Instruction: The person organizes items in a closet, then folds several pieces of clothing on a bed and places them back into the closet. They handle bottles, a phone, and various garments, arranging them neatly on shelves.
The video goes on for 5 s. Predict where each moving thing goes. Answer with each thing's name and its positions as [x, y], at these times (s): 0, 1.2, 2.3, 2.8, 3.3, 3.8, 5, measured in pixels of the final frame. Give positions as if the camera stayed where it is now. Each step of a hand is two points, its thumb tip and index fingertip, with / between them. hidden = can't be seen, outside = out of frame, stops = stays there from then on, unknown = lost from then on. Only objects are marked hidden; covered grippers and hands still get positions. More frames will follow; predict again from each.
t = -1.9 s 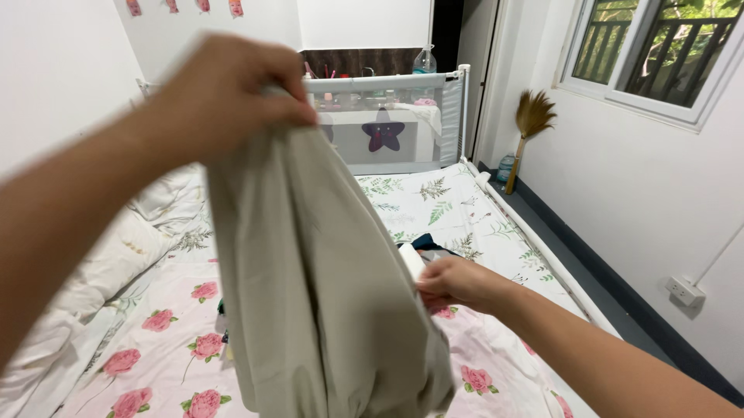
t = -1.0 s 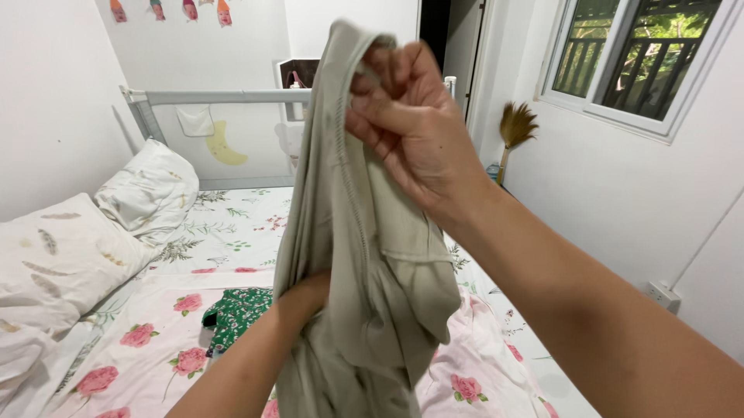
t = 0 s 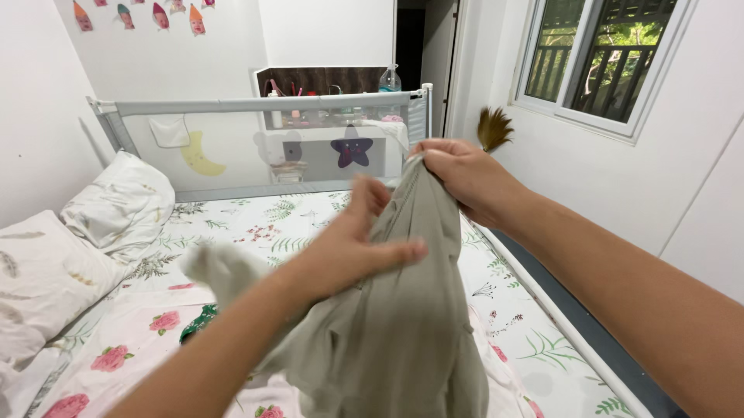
pale sage green dress: [395, 308] [407, 279] [351, 232] [293, 301] [262, 296] [242, 317] [274, 343]
left hand: [406, 251]/[384, 209] [390, 112]/[398, 163] [165, 121]/[163, 61] [262, 190]/[292, 164] [125, 102]/[141, 106] outside outside
right hand: [423, 159]/[408, 165] [459, 184]/[420, 187] [488, 129]/[468, 134] [328, 263]/[318, 240] [396, 323]/[379, 319] [520, 228]/[513, 226] [496, 187]/[494, 189]

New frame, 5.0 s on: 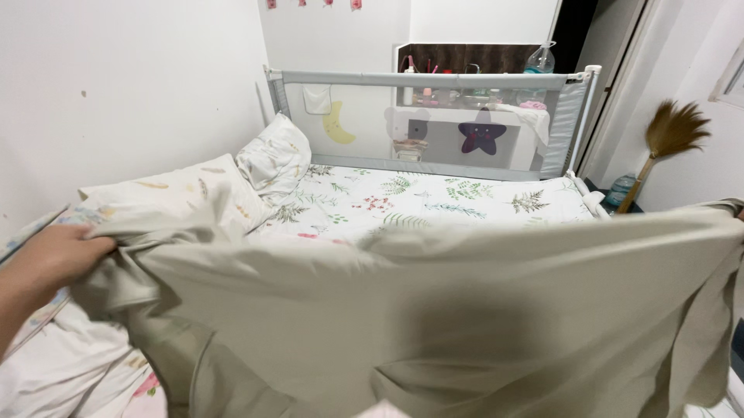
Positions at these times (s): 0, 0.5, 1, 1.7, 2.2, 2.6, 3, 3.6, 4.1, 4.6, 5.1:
pale sage green dress: [407, 313] [582, 315] [447, 295] [376, 253] [318, 248] [264, 188] [242, 194] [275, 198] [296, 374] outside outside
left hand: [112, 243]/[109, 247] [287, 289]/[279, 273] [475, 184]/[479, 173] [117, 146]/[126, 148] [105, 142]/[67, 103] [249, 95]/[262, 93] [115, 56]/[118, 47] [87, 138]/[85, 134] [94, 388]/[96, 383] outside [241, 389]/[246, 368]
right hand: [709, 203]/[700, 205] [634, 171]/[621, 168] [532, 235]/[531, 211] [563, 203]/[559, 180] [480, 119]/[471, 119] [309, 213]/[309, 186] [384, 271]/[383, 269] [505, 155]/[503, 145] outside/[562, 414] outside [468, 395]/[472, 373]

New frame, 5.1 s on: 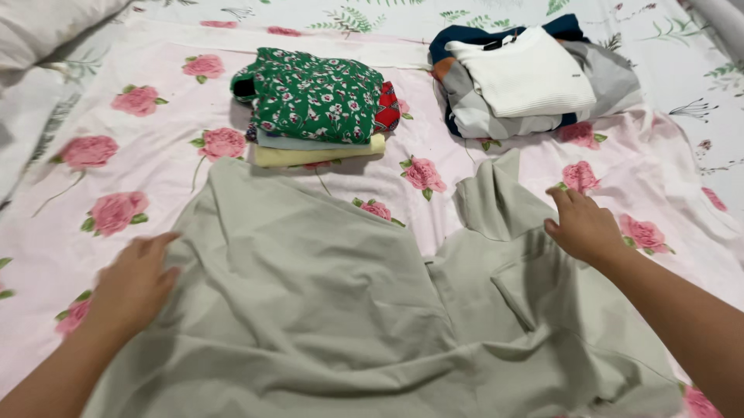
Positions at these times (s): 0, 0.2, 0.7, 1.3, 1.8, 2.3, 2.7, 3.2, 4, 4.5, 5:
pale sage green dress: [372, 308] [383, 295] [378, 310] [367, 382] [359, 384] [358, 392] outside [256, 413] outside outside [196, 206]
left hand: [174, 275]/[171, 241] [266, 208]/[278, 180] [150, 232]/[160, 220] outside outside outside [128, 413]/[170, 380] outside/[89, 404] outside outside [53, 237]/[145, 247]
right hand: [548, 223]/[553, 192] [518, 195]/[511, 157] [541, 208]/[539, 201] [708, 407]/[666, 372] [689, 392]/[654, 369] [601, 324]/[586, 312] outside/[282, 332] [381, 361]/[399, 351] [80, 410]/[100, 358] [146, 407]/[180, 352] [248, 129]/[242, 166]

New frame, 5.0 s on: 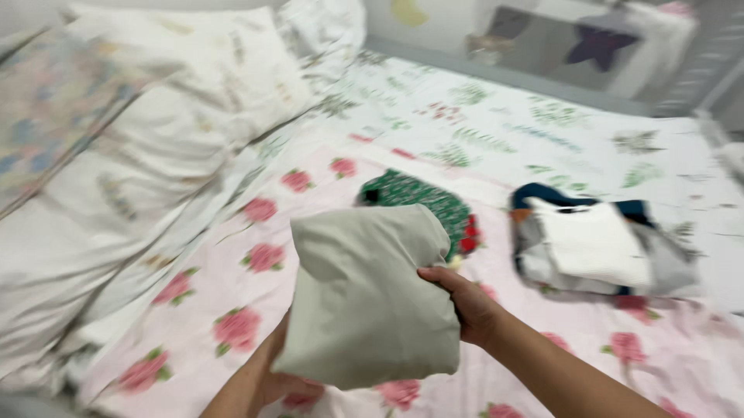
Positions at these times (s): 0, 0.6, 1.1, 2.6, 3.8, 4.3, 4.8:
pale sage green dress: [372, 296] [613, 284] [593, 236] [615, 261] hidden hidden hidden
white ribbed top: [591, 244] [591, 244] [591, 244] [546, 274] hidden hidden hidden
teal, orange and gray patterned cloth: [657, 258] [657, 258] [657, 258] [595, 293] hidden hidden hidden
left hand: [304, 293]/[324, 304] [593, 263]/[581, 277] [581, 221]/[582, 232] [596, 233]/[583, 251] unknown
right hand: [422, 272]/[401, 280] [665, 263]/[631, 276] [635, 265]/[603, 275] [674, 266]/[653, 268] unknown

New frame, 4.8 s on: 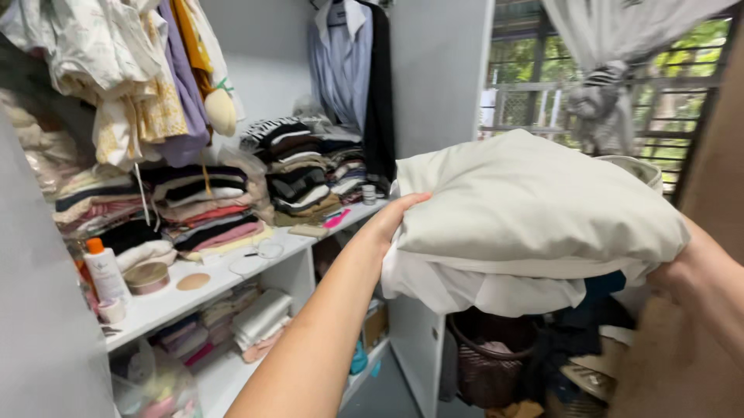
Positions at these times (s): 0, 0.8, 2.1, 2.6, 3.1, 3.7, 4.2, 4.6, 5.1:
pale sage green dress: [535, 203] [285, 183] [264, 222] [276, 211] [291, 169] [215, 137] [192, 181] [180, 173] [181, 162]
white ribbed top: hidden hidden [276, 175] [280, 230] [280, 230] [280, 230] [280, 230] [280, 230] [272, 213]
teal, orange and gray patterned cloth: [506, 290] [291, 231] [269, 176] [251, 171] stops
left hand: [429, 187]/[448, 196] [244, 181]/[250, 192] [245, 241]/[243, 263] [261, 191]/[261, 195] [272, 148]/[279, 153] [155, 99]/[152, 105] [117, 160]/[111, 171] [144, 165]/[138, 178] [241, 234]/[231, 258]
right hand: [613, 187]/[591, 199] [331, 168]/[322, 171] [292, 210]/[303, 223] [303, 216]/[303, 227] [307, 152]/[292, 166] [225, 110]/[216, 116] [195, 160]/[196, 163] [198, 163]/[195, 163] [283, 215]/[298, 218]

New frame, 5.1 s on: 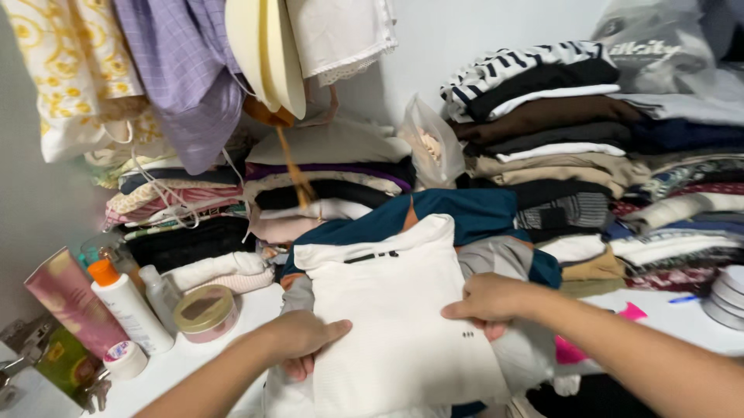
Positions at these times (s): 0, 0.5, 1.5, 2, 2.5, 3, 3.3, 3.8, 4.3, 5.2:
white ribbed top: [395, 325] [394, 318] outside [517, 70] [538, 81] [533, 84] [541, 73] [541, 73] [541, 73] hidden
teal, orange and gray patterned cloth: [453, 238] [453, 238] [453, 238] [453, 238] [453, 238] [453, 238] [453, 238] [403, 323] [430, 236] [483, 190]
left hand: [346, 315]/[310, 354] [356, 313]/[349, 313] outside [456, 77]/[437, 76] [483, 75]/[450, 52] [500, 103]/[475, 86] [369, 195]/[352, 183] [335, 318]/[323, 321] [441, 169]/[445, 109] [368, 199]/[368, 176]
right hand: [443, 305]/[476, 319] [428, 305]/[425, 315] outside [549, 60]/[551, 62] [518, 42]/[522, 28] [529, 50]/[526, 46] [506, 128]/[497, 110] [455, 327]/[450, 253] [528, 220]/[555, 114] [565, 144]/[545, 84]

